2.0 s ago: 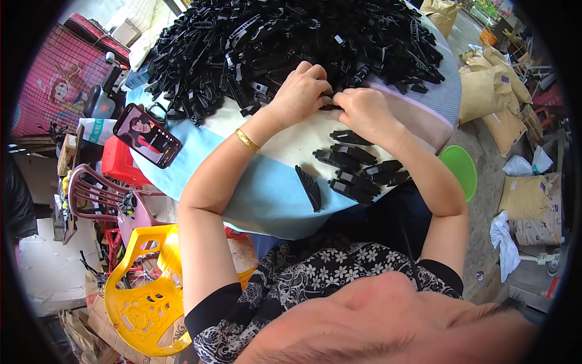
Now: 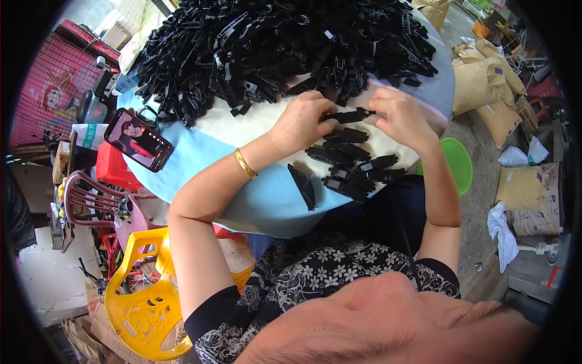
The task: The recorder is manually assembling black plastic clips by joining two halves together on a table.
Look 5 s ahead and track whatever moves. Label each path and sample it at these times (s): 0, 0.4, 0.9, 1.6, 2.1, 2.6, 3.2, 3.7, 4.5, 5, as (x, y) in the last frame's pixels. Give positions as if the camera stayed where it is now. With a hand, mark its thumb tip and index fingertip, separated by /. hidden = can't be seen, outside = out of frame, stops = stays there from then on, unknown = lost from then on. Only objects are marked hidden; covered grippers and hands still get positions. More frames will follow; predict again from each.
black plastic clip: (346, 116) (343, 123) (346, 128) (346, 128) (346, 128) hidden hidden hidden hidden hidden
black plastic clip: hidden hidden hidden (342, 106) (314, 114) (320, 138) (320, 138) (320, 138) (320, 138) hidden
black plastic clip: hidden hidden hidden hidden hidden hidden (329, 99) (316, 97) (336, 113) (352, 137)
left hand: (332, 123)/(331, 113) (335, 128)/(331, 123) (318, 102)/(331, 91) (324, 108)/(326, 95) (332, 107)/(333, 98) (315, 93)/(308, 79) (326, 113)/(325, 99) (313, 102)/(312, 94) (327, 120)/(326, 111) (346, 143)/(341, 129)
right hand: (374, 118)/(368, 108) (361, 123)/(355, 116) (360, 107)/(350, 95) (364, 108)/(366, 95) (356, 108)/(354, 98) (350, 89)/(344, 75) (365, 107)/(355, 96) (367, 118)/(355, 107) (353, 116)/(346, 108) (362, 87)/(367, 71)

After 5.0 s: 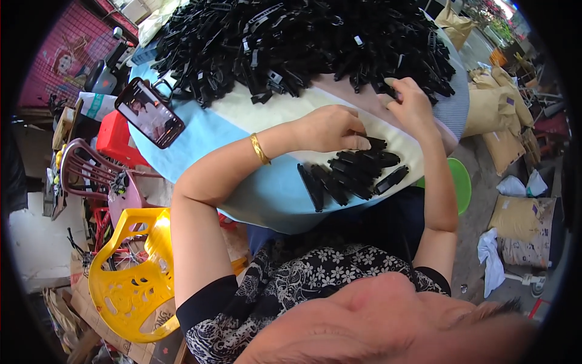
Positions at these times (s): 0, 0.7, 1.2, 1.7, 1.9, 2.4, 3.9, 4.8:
black plastic clip: hidden (366, 121) (360, 123) (362, 124) (362, 125) (358, 138) stops
black plastic clip: hidden (363, 101) (363, 101) (363, 101) (363, 101) (367, 104) (359, 117) (372, 133)
left hand: (360, 147)/(357, 134) (352, 126)/(353, 113) (350, 129)/(353, 116) (351, 128)/(349, 115) (351, 128)/(348, 117) (355, 121)/(352, 109) stops
right hand: (382, 96)/(388, 82) (427, 102)/(427, 92) (372, 114)/(373, 92) (384, 131)/(383, 118) (381, 131)/(380, 119) (413, 102)/(414, 92) (374, 123)/(379, 114) (422, 96)/(422, 86)

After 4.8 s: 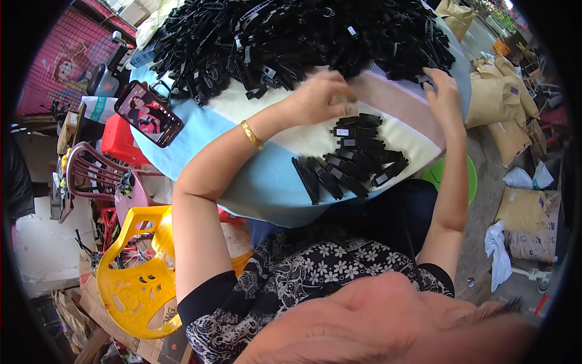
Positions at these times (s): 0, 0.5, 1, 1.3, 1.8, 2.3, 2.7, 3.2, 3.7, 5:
black plastic clip: hidden hidden (344, 81) (362, 104) (358, 106) (365, 113) (362, 120) (362, 120) (362, 120) hidden
black plastic clip: hidden hidden hidden hidden hidden hidden hidden (361, 79) (378, 94) (372, 110)
small black clip half: hidden hidden hidden hidden hidden hidden hidden (386, 109) (382, 97) (367, 97)
left hand: (352, 110)/(351, 97) (335, 75)/(335, 69) (337, 92)/(343, 76) (353, 113)/(357, 98) (348, 113)/(347, 103) (349, 118)/(350, 106) (344, 86)/(349, 70) (329, 82)/(345, 69) (348, 113)/(357, 105) (350, 120)/(347, 110)
right hand: (424, 86)/(424, 76) (399, 101)/(394, 77) (395, 106)/(394, 96) (380, 111)/(383, 101) (376, 111)/(372, 102) (400, 59)/(403, 46) (394, 60)/(392, 51) (389, 114)/(390, 106) (387, 106)/(387, 94) (393, 116)/(388, 109)

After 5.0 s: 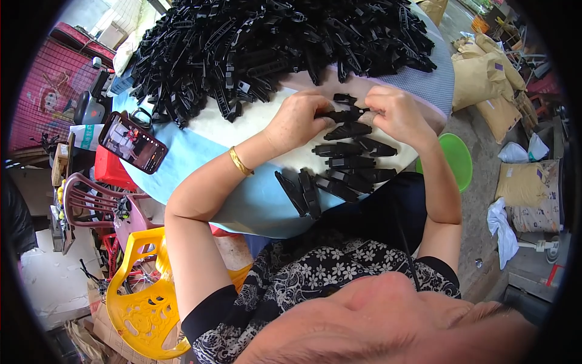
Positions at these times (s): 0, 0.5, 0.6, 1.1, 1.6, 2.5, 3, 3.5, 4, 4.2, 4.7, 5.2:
black plastic clip: (344, 115) (348, 129) (348, 129) (348, 129) (348, 129) (348, 129) (348, 129) (348, 129) (348, 129) (348, 129) (348, 129) hidden
small black clip half: (344, 98) (344, 98) (343, 96) (377, 100) (358, 100) hidden hidden hidden hidden hidden hidden hidden
black plastic clip: hidden hidden hidden (340, 94) (342, 103) (350, 124) (350, 124) (350, 124) (350, 124) (350, 124) (350, 124) hidden
black plastic clip: hidden hidden hidden hidden hidden hidden (338, 95) (343, 102) (346, 115) (346, 115) (346, 115) hidden
left hand: (329, 122)/(324, 113) (315, 91)/(326, 74) (307, 84)/(322, 68) (314, 109)/(330, 104) (330, 112)/(332, 100) (317, 81)/(310, 62) (320, 100)/(326, 86) (328, 109)/(323, 100) (336, 105)/(334, 88) (326, 91)/(339, 66) (325, 110)/(338, 93) (312, 112)/(331, 97)
right hand: (372, 112)/(366, 105) (348, 107)/(348, 93) (347, 100)/(342, 82) (384, 107)/(380, 93) (368, 105)/(363, 94) (401, 53)/(403, 46) (374, 67)/(375, 50) (358, 107)/(360, 93) (361, 86)/(359, 74) (371, 63)/(371, 50) (373, 73)/(368, 56) (360, 129)/(358, 121)

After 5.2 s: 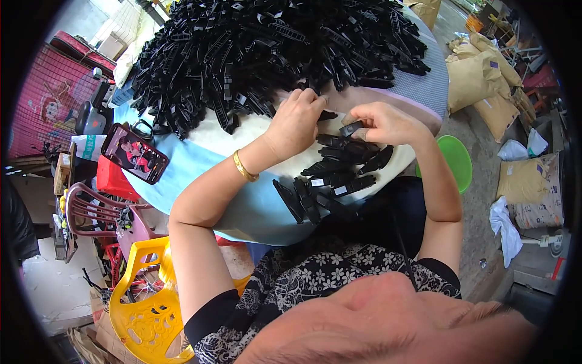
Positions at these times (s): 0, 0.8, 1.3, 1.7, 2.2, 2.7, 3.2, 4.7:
black plastic clip: (326, 115) (334, 116) (331, 121) (334, 129) (334, 129) (334, 129) (334, 129) hidden
black plastic clip: hidden hidden hidden hidden (311, 122) (315, 93) (301, 111) (333, 126)
left hand: (308, 120)/(325, 105) (321, 126)/(328, 104) (321, 131)/(319, 121) (278, 88)/(287, 73) (313, 105)/(316, 99) (306, 105)/(310, 71) (294, 104)/(305, 94) (265, 111)/(272, 103)
right hand: (355, 135)/(353, 128) (356, 113)/(354, 104) (350, 122)/(342, 114) (315, 94)/(309, 83) (355, 105)/(360, 97) (351, 100)/(340, 81) (363, 120)/(361, 106) (327, 106)/(326, 94)

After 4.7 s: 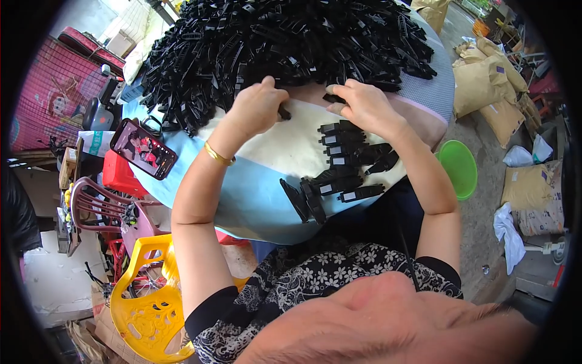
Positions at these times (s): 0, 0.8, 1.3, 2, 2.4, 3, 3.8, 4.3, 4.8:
black plastic clip: (284, 113) (337, 113) (338, 110) (343, 120) (343, 120) hidden hidden hidden hidden
left hand: (274, 111)/(280, 103) (325, 120)/(332, 105) (328, 116)/(326, 106) (336, 100)/(352, 87) (345, 106)/(356, 94) (340, 122)/(348, 115) (339, 121)/(344, 111) (326, 111)/(332, 97) (339, 122)/(336, 112)
right hand: (335, 107)/(333, 95) (367, 114)/(372, 104) (358, 111)/(357, 101) (353, 60)/(351, 46) (355, 46)/(356, 37) (370, 53)/(370, 47) (385, 93)/(382, 85) (366, 133)/(364, 124) (372, 120)/(374, 113)

